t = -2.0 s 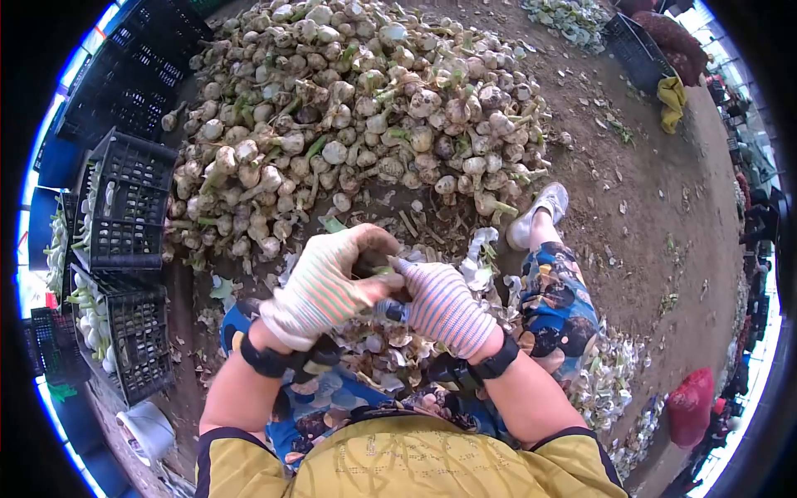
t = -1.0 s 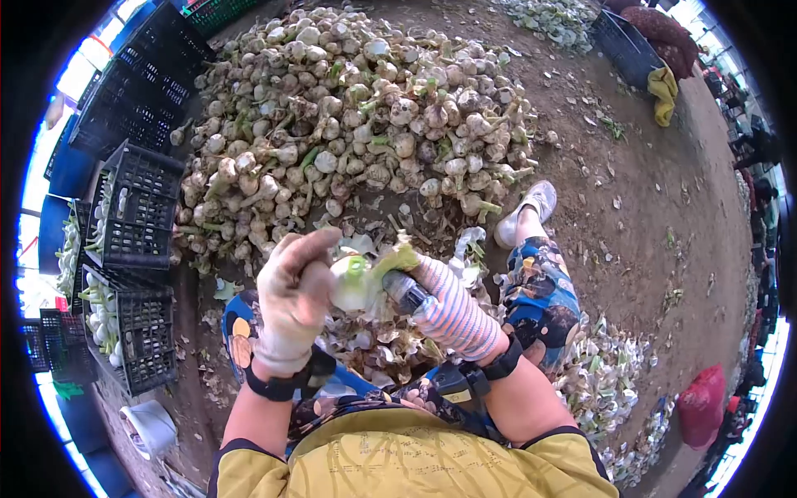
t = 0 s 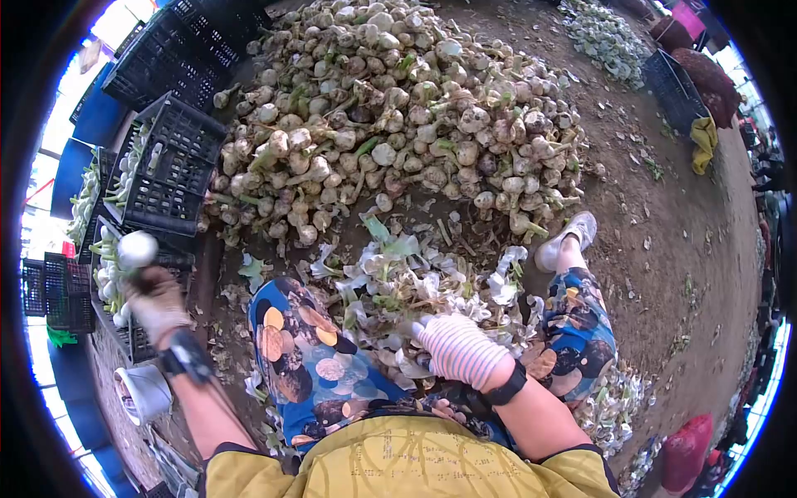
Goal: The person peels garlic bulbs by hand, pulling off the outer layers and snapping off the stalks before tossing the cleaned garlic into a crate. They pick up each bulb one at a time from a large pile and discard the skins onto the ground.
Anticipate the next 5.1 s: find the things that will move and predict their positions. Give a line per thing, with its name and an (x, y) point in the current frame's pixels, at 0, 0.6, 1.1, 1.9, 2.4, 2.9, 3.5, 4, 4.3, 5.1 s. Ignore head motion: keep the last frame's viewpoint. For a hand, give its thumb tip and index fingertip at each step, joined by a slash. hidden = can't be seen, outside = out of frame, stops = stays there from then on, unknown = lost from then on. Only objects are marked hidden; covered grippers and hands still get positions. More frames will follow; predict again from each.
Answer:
garlic bulb with stalk: (384, 202) (395, 202) (456, 285) (477, 300) (477, 299) (313, 217) (352, 246) hidden hidden hidden
garlic bulb with stalk: (306, 234) (306, 234) (306, 234) (306, 234) (306, 234) (306, 234) (306, 234) (301, 222) (371, 252) (427, 314)
left hand: (127, 272)/(134, 260) (401, 213)/(388, 199) (445, 310)/(458, 257) (471, 298)/(466, 241) (459, 293)/(455, 279) (277, 215)/(289, 206) (305, 231)/(319, 223) (311, 223)/(304, 214) (349, 255)/(369, 234) (433, 332)/(449, 286)
right hand: (430, 353)/(417, 333) (448, 310)/(428, 280) (466, 272)/(445, 271) (489, 294)/(477, 278) (488, 273)/(477, 258) (440, 315)/(429, 282) (431, 243)/(431, 236) (410, 320)/(399, 296) (404, 289)/(421, 267) (451, 322)/(426, 288)

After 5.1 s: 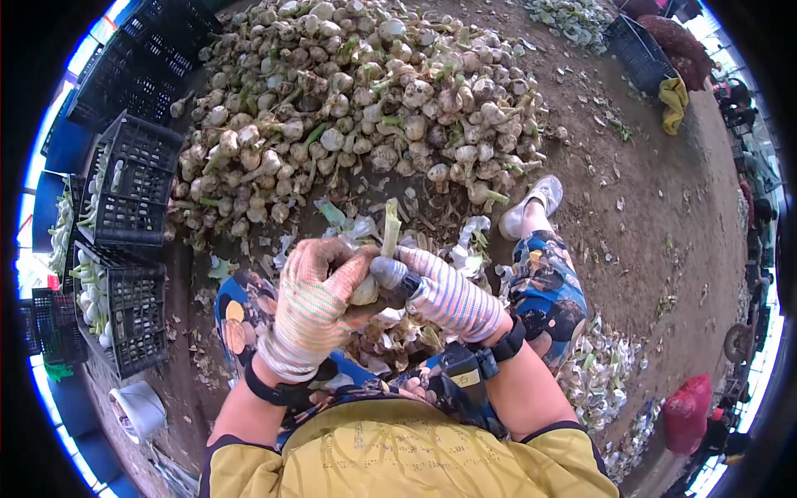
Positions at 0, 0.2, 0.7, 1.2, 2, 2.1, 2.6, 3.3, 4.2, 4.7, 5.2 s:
garlic bulb with stalk: (364, 288) (360, 302) (351, 291) (347, 293) (341, 320) (325, 323) (325, 289) (209, 257) hidden hidden hidden
pinkish garlic bulb with stalk: hidden hidden hidden hidden hidden hidden hidden hidden (351, 197) (360, 264) (365, 267)
left hand: (371, 306)/(374, 254) (361, 315)/(377, 268) (383, 319)/(367, 261) (319, 261)/(372, 240) (317, 321)/(349, 286) (301, 325)/(333, 287) (321, 283)/(318, 237) (186, 269)/(196, 242) (337, 196)/(342, 186) (376, 292)/(375, 225) (394, 285)/(361, 208)
right hand: (385, 293)/(359, 261) (390, 318)/(363, 269) (375, 289)/(363, 279) (388, 285)/(364, 264) (390, 315)/(372, 300) (390, 307)/(376, 288) (349, 290)/(342, 258) (363, 254)/(360, 240) (377, 253)/(397, 227) (370, 248)/(360, 245) (391, 254)/(378, 235)

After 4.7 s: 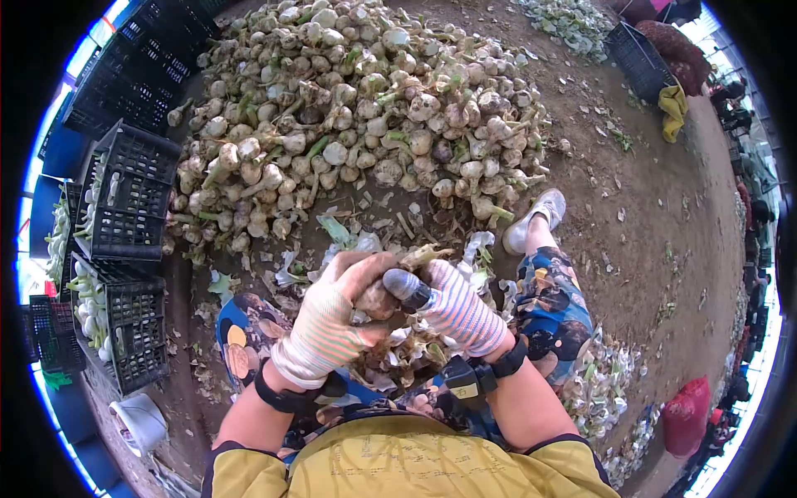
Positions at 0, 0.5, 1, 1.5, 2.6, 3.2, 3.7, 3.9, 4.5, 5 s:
pinkish garlic bulb with stalk: (376, 296) (383, 301) (393, 305) (321, 259) hidden hidden hidden hidden hidden hidden
large garlic bulb with green stalk: (270, 176) (270, 176) (270, 176) (270, 176) (259, 174) (369, 306) (381, 321) (388, 333) (386, 322) (372, 316)
left hand: (391, 323)/(391, 257) (413, 319)/(379, 242) (393, 299)/(382, 264) (267, 251)/(291, 245) (267, 203)/(267, 172) (389, 335)/(353, 276) (388, 336)/(404, 334) (403, 353)/(384, 310) (411, 351)/(368, 293) (385, 355)/(367, 275)
right hand: (387, 281)/(375, 275) (408, 287)/(394, 266) (416, 286)/(397, 269) (432, 304)/(418, 296) (396, 334)/(377, 297) (398, 273)/(370, 292) (412, 306)/(390, 318) (422, 308)/(395, 314) (420, 303)/(386, 299) (411, 315)/(387, 309)

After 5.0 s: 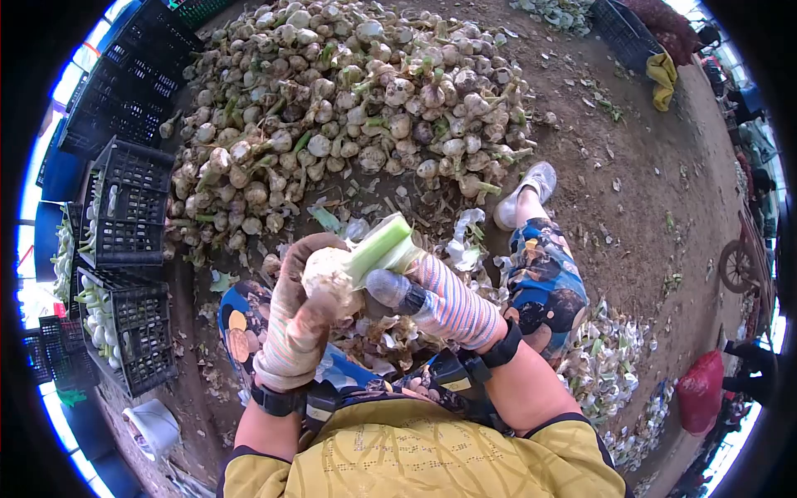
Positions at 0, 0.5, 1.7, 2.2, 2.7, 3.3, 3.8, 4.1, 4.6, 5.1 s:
large garlic bulb with green stalk: (331, 279) (323, 284) (341, 287) (326, 313) (317, 281) (344, 283) (317, 281) (312, 276) (291, 295) (199, 298)
left hand: (339, 313)/(331, 245) (308, 245)/(345, 243) (352, 323)/(340, 288) (247, 300)/(270, 282) (267, 285)/(279, 244) (342, 312)/(333, 273) (244, 318)/(269, 298) (261, 289)/(272, 251) (245, 305)/(261, 253) (158, 320)/(171, 285)
right hand: (371, 278)/(353, 277) (376, 285)/(358, 268) (356, 324)/(361, 299) (368, 325)/(352, 315) (336, 308)/(338, 250) (354, 322)/(368, 306) (352, 257)/(347, 260) (327, 292)/(329, 262) (345, 245)/(328, 226) (323, 266)/(315, 250)

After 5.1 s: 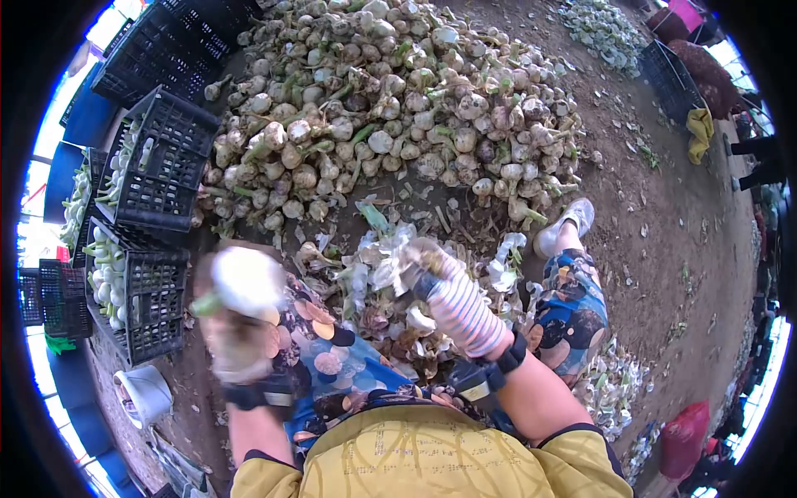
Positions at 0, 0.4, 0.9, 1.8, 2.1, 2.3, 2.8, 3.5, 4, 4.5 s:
garlic bulb with stalk: hidden hidden (361, 179) (420, 285) (448, 306) (453, 312) (456, 312) (436, 296) (437, 285) (342, 239)
left hand: (202, 302)/(218, 263) (271, 175)/(277, 169) (371, 183)/(359, 169) (450, 316)/(421, 249) (463, 322)/(468, 272) (455, 325)/(478, 284) (464, 325)/(475, 279) (444, 309)/(431, 235) (445, 268)/(431, 238) (283, 243)/(313, 221)
right hand: (407, 273)/(397, 255) (405, 332)/(412, 300) (440, 265)/(441, 247) (475, 271)/(458, 260) (470, 287)/(447, 279) (473, 294)/(448, 285) (480, 296)/(452, 281) (465, 285)/(454, 253) (464, 280)/(452, 265) (512, 275)/(481, 239)

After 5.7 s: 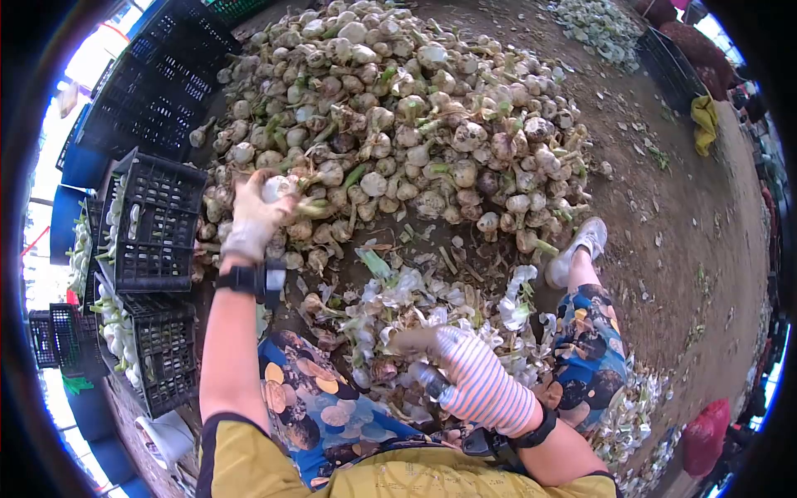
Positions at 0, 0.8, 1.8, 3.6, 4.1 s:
garlic bulb with long stalk: (278, 190) (459, 427) (431, 414) (266, 343) hidden
left hand: (297, 203)/(281, 174) (470, 426)/(461, 409) (481, 441)/(423, 377) (233, 335)/(259, 316) (162, 273)/(171, 260)
right hand: (414, 374)/(404, 343) (491, 396)/(444, 402) (478, 410)/(446, 398) (485, 332)/(466, 312) (433, 372)/(409, 353)

